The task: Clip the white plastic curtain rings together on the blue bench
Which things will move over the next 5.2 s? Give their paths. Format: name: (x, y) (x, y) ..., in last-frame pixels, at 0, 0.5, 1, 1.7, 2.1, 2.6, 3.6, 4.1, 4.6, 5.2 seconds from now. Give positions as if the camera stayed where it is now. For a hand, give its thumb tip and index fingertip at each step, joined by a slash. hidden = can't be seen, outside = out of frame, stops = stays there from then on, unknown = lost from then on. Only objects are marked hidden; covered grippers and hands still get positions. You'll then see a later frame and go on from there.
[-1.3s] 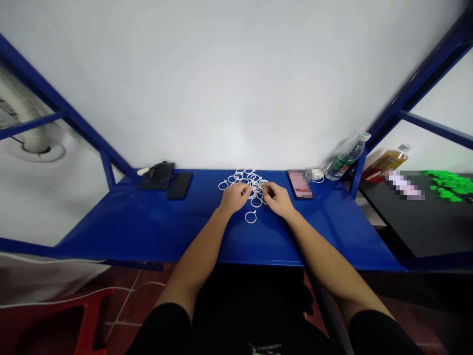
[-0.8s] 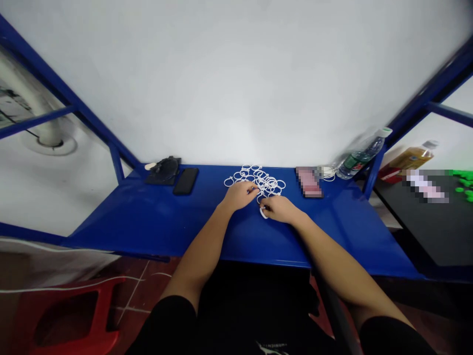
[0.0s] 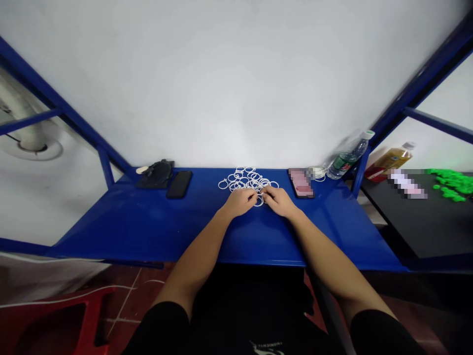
left hand: (256, 195)/(255, 201) (257, 193)/(260, 197) (258, 191)/(260, 190) (245, 187)/(237, 177) (254, 202)/(241, 176) (253, 198)/(247, 177) (256, 192)/(256, 188) (258, 191)/(259, 189) (257, 192)/(259, 193) (255, 189)/(253, 190)
right hand: (263, 194)/(261, 197) (263, 194)/(260, 195) (266, 193)/(259, 190) (257, 200)/(260, 182) (255, 197)/(258, 180) (265, 188)/(263, 184) (262, 190)/(260, 191) (261, 191)/(258, 191) (262, 192)/(259, 194) (261, 192)/(257, 190)

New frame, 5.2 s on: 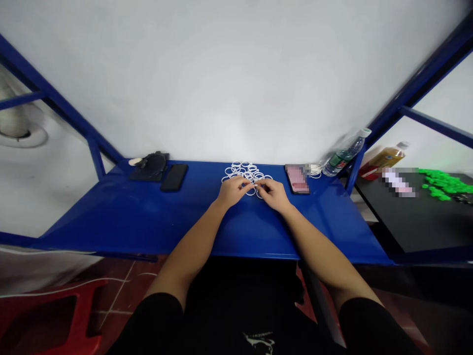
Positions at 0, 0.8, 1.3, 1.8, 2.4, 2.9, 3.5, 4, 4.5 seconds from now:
white plastic curtain ring: (254, 185) (244, 218) stops
white plastic curtain ring: hidden hidden (250, 196) (254, 199) (256, 187) (257, 191) (253, 210) (257, 219) (257, 219)
white plastic curtain ring: hidden hidden (262, 197) (262, 197) (262, 197) (262, 197) (262, 197) (260, 190) (256, 190)
left hand: (252, 184)/(250, 185) (251, 194)/(252, 190) (255, 197)/(251, 197) (260, 205)/(254, 206) (255, 185)/(257, 186) (256, 186)/(255, 189) (256, 203)/(254, 205) (260, 195)/(261, 195) (256, 188)/(257, 188)
right hand: (258, 187)/(254, 185) (261, 189)/(259, 187) (262, 186)/(265, 188) (264, 186)/(266, 190) (259, 184)/(257, 182) (258, 185)/(258, 188) (269, 194)/(263, 191) (265, 190)/(264, 190) (259, 189)/(256, 188)

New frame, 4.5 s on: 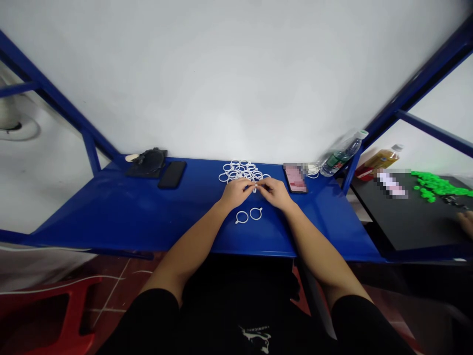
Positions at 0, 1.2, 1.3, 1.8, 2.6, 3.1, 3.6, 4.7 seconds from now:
white plastic curtain ring: (242, 217) (242, 217) (242, 217) (250, 218) (264, 215) stops
white plastic curtain ring: (256, 214) (256, 214) (256, 214) (262, 223) (269, 228) stops
white plastic curtain ring: (255, 187) (252, 201) (254, 202) (262, 204) (273, 209) stops
left hand: (254, 186)/(256, 186) (247, 192)/(250, 188) (247, 189)/(249, 186) (250, 191)/(249, 185) (252, 188)/(253, 190) (254, 191)/(256, 191) (252, 189)/(254, 188) (253, 185)/(253, 187)
right hand: (258, 187)/(254, 186) (247, 206)/(247, 205) (242, 214)/(243, 207) (247, 224)/(241, 219) (262, 184)/(259, 182) (257, 188)/(256, 188) (256, 189)/(256, 187) (259, 184)/(256, 187)

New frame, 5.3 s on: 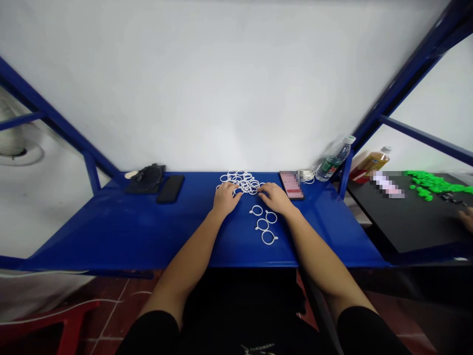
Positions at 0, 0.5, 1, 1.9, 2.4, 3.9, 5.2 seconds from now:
white plastic curtain ring: hidden (262, 188) (252, 190) (254, 198) (262, 201) hidden hidden
white plastic curtain ring: hidden hidden hidden hidden hidden (254, 197) (264, 214)
left hand: (240, 193)/(239, 187) (244, 197)/(244, 191) (249, 193)/(252, 190) (252, 194)/(252, 198) (250, 196)/(251, 193) (250, 194)/(252, 196) (261, 213)/(264, 212)
right hand: (259, 194)/(257, 193) (267, 193)/(262, 186) (257, 196)/(250, 186) (255, 193)/(251, 196) (260, 198)/(259, 200) (251, 196)/(251, 196) (261, 192)/(255, 188)

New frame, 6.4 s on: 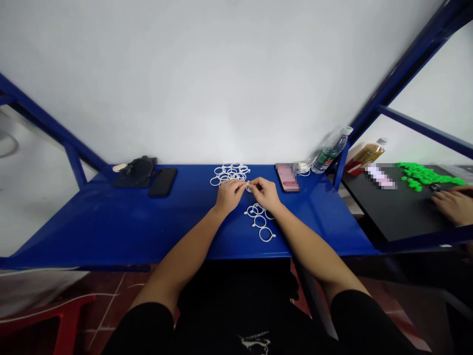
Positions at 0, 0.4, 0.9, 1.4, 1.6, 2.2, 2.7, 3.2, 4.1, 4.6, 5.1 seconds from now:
white plastic curtain ring: (248, 187) (247, 187) (248, 199) (245, 203) stops
white plastic curtain ring: hidden hidden (251, 187) (251, 185) (253, 180) (246, 185) (248, 189) (260, 197) hidden hidden hidden
white plastic curtain ring: hidden hidden hidden hidden hidden hidden (216, 181) (215, 181) (226, 176) (245, 189) (246, 190)
left hand: (246, 184)/(248, 185) (245, 185)/(245, 188) (247, 190)/(245, 195) (249, 198)/(249, 198) (247, 193)/(248, 192) (245, 186)/(247, 186) (246, 187)/(248, 188) (221, 179)/(220, 175) (227, 174)/(230, 171) (244, 184)/(247, 184) (246, 185)/(248, 187)

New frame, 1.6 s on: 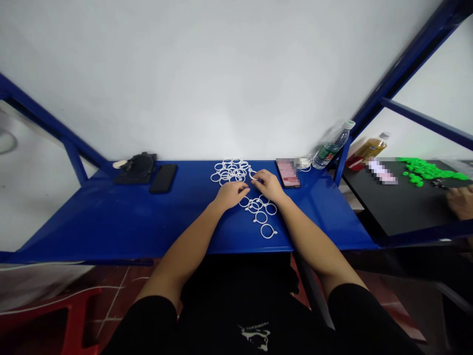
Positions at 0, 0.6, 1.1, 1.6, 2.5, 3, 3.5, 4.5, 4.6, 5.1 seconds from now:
white plastic curtain ring: (253, 176) (246, 181) (249, 184) (260, 193) hidden hidden hidden hidden hidden hidden
white plastic curtain ring: hidden hidden (216, 178) (216, 177) (226, 172) (245, 185) (246, 186) (247, 193) stops
white plastic curtain ring: hidden hidden hidden hidden hidden hidden hidden (226, 180) (226, 179) (236, 176)
left hand: (248, 189)/(249, 188) (245, 182)/(247, 182) (246, 183)/(248, 184) (221, 175)/(220, 171) (227, 170)/(230, 168) (245, 179)/(247, 180) (247, 181)/(248, 183) (224, 180)/(227, 175) (225, 179)/(227, 178) (236, 176)/(239, 176)

